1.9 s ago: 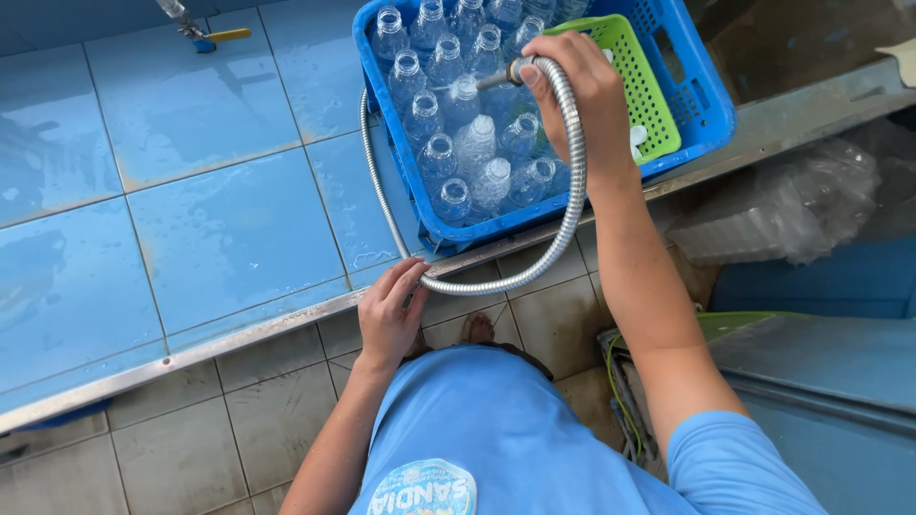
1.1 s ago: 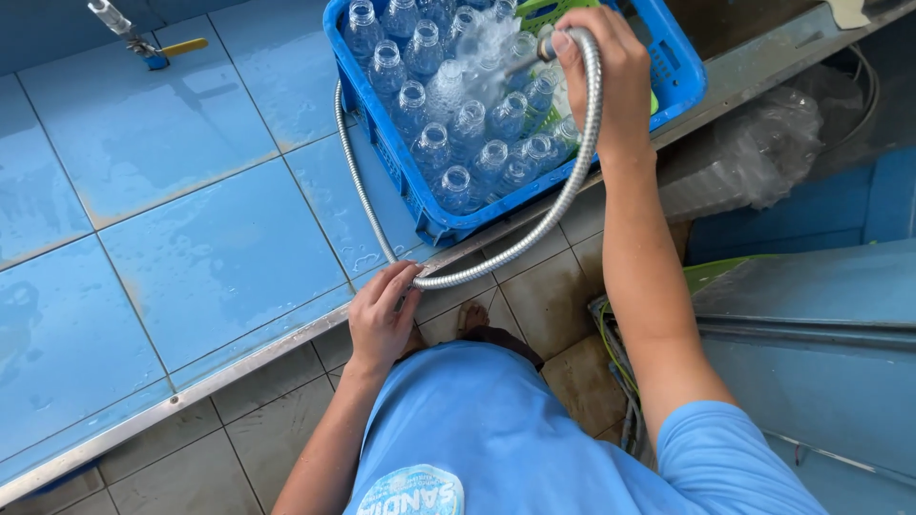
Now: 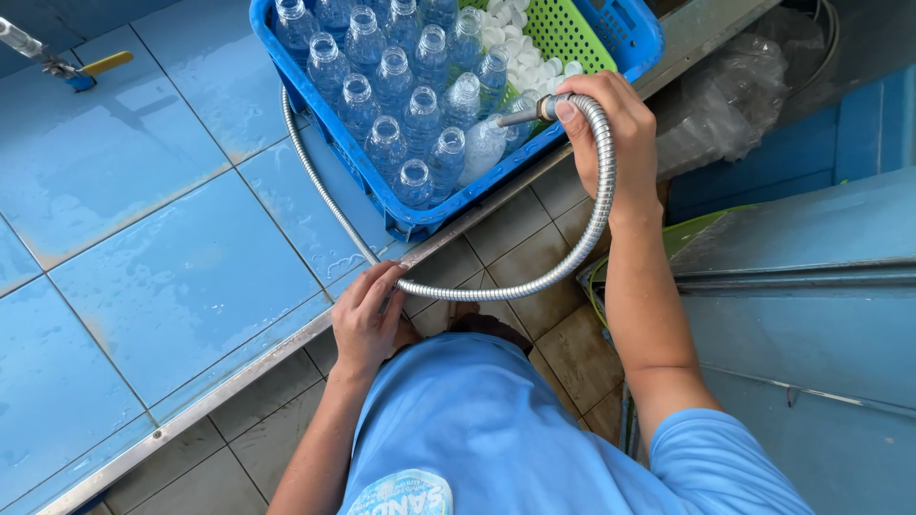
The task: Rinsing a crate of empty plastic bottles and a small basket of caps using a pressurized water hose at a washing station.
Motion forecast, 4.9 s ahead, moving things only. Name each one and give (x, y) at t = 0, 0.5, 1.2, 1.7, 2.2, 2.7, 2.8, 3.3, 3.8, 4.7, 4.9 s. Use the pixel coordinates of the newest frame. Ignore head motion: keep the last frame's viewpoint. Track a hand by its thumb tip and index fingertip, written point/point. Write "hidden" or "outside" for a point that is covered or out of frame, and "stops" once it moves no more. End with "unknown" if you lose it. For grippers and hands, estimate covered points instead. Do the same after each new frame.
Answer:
metal hose with spray nozzle: (531, 113) (582, 88) (566, 61) outside outside outside outside outside outside outside outside
left hand: (399, 282)/(404, 269) (393, 285)/(399, 272) (393, 276)/(401, 262) (399, 233)/(401, 214) (403, 200)/(401, 181) (414, 200)/(414, 180) (414, 197)/(413, 177) (413, 194)/(404, 175) (360, 186)/(351, 169) outside outside
right hand: (564, 103)/(559, 93) (612, 80)/(609, 71) (598, 52)/(593, 44) outside outside outside outside outside outside outside outside

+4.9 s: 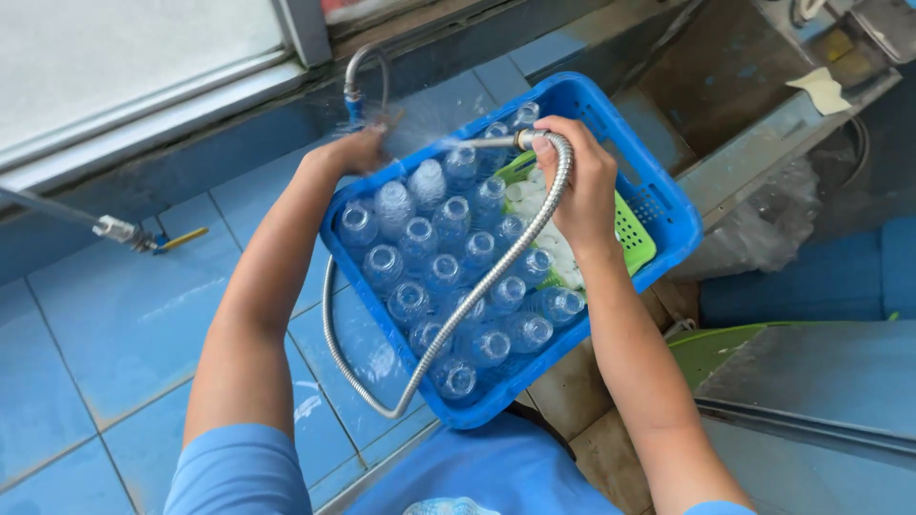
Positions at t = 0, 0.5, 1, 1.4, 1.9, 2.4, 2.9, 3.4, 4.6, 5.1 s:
metal hose with spray nozzle: (508, 142) (562, 156) (568, 178) (594, 195) (614, 190) (580, 185) (568, 190) (557, 201) (531, 188) (526, 183)
left hand: (395, 164)/(392, 128) (381, 167)/(392, 126) (388, 163)/(392, 124) (402, 147)/(402, 111) (398, 139)/(403, 108) (385, 122)/(384, 95) (405, 402)/(388, 367) (454, 459)/(451, 443) (521, 423)/(510, 416) (521, 425)/(512, 419)
right hand: (542, 135)/(531, 128) (593, 167)/(591, 148) (597, 197)/(587, 190) (592, 234)/(600, 191) (606, 216)/(609, 192) (580, 218)/(586, 181) (575, 225)/(574, 189) (570, 235)/(564, 198) (554, 209)/(528, 185) (550, 208)/(526, 178)

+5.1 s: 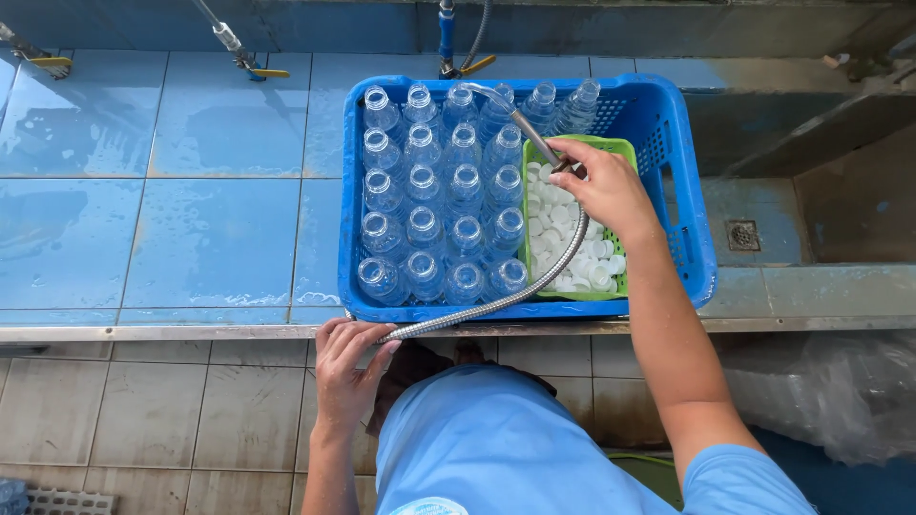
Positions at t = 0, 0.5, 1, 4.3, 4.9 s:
metal hose with spray nozzle: (541, 145) (526, 138) (518, 131) (498, 140) (518, 150)
left hand: (397, 342)/(393, 333) (404, 341)/(399, 332) (414, 337)/(408, 324) outside/(146, 474) (415, 392)/(418, 390)
right hand: (550, 180)/(546, 142) (542, 170)/(538, 148) (538, 159)/(528, 135) (524, 165)/(513, 137) (537, 175)/(529, 151)

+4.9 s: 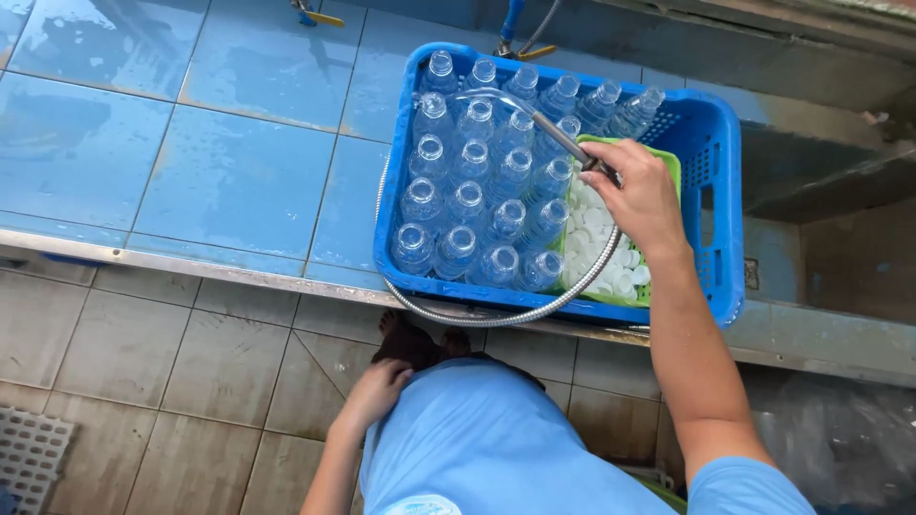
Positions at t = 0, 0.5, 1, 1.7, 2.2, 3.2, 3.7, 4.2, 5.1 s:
metal hose with spray nozzle: (567, 143) (573, 151) (576, 160) (590, 191) (596, 186) (600, 183) (601, 186) (618, 198) (614, 203)
left hand: (411, 368)/(413, 367) (425, 354)/(422, 358) (417, 351)/(416, 353) (445, 283)/(375, 233) (450, 272)/(386, 226) (333, 387)/(326, 405) (335, 316)/(327, 309) (406, 293)/(393, 276) (405, 278)/(396, 265)
right hand: (581, 172)/(578, 146) (592, 184)/(587, 158) (588, 191)/(586, 166) (594, 220)/(601, 200) (598, 211)/(605, 191) (601, 211)/(610, 192) (597, 207)/(609, 188) (611, 212)/(624, 198) (609, 223)/(620, 208)

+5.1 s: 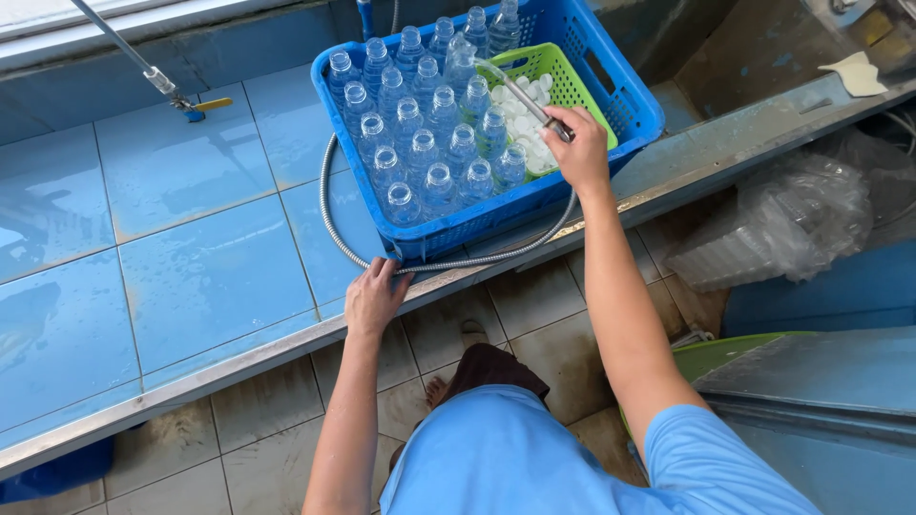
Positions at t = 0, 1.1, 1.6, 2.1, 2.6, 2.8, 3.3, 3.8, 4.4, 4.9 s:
metal hose with spray nozzle: (537, 110) (557, 133) (543, 127) (518, 121) (508, 117) (503, 117) (482, 120) (479, 118) (480, 123) (481, 129)
right hand: (542, 127)/(543, 110) (563, 153)/(564, 131) (551, 150)/(550, 128) (529, 140)/(524, 117) (522, 139)/(516, 114) (518, 137)/(511, 114) (495, 139)/(488, 117) (494, 137)/(488, 117) (493, 143)/(487, 122) (497, 148)/(491, 127)

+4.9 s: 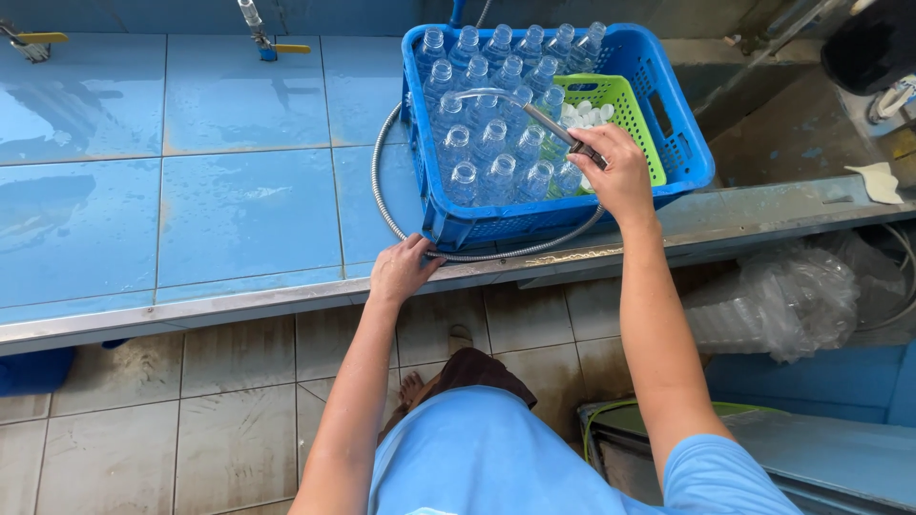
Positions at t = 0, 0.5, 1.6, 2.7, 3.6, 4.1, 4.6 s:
metal hose with spray nozzle: (558, 130) (560, 154) (561, 159) (608, 174) (632, 179) (637, 191) (635, 213)
right hand: (567, 152)/(569, 130) (573, 173)/(574, 153) (571, 177)/(572, 160) (618, 199)/(620, 180) (634, 202)/(642, 181) (636, 218)/(646, 197) (635, 242)/(646, 222)

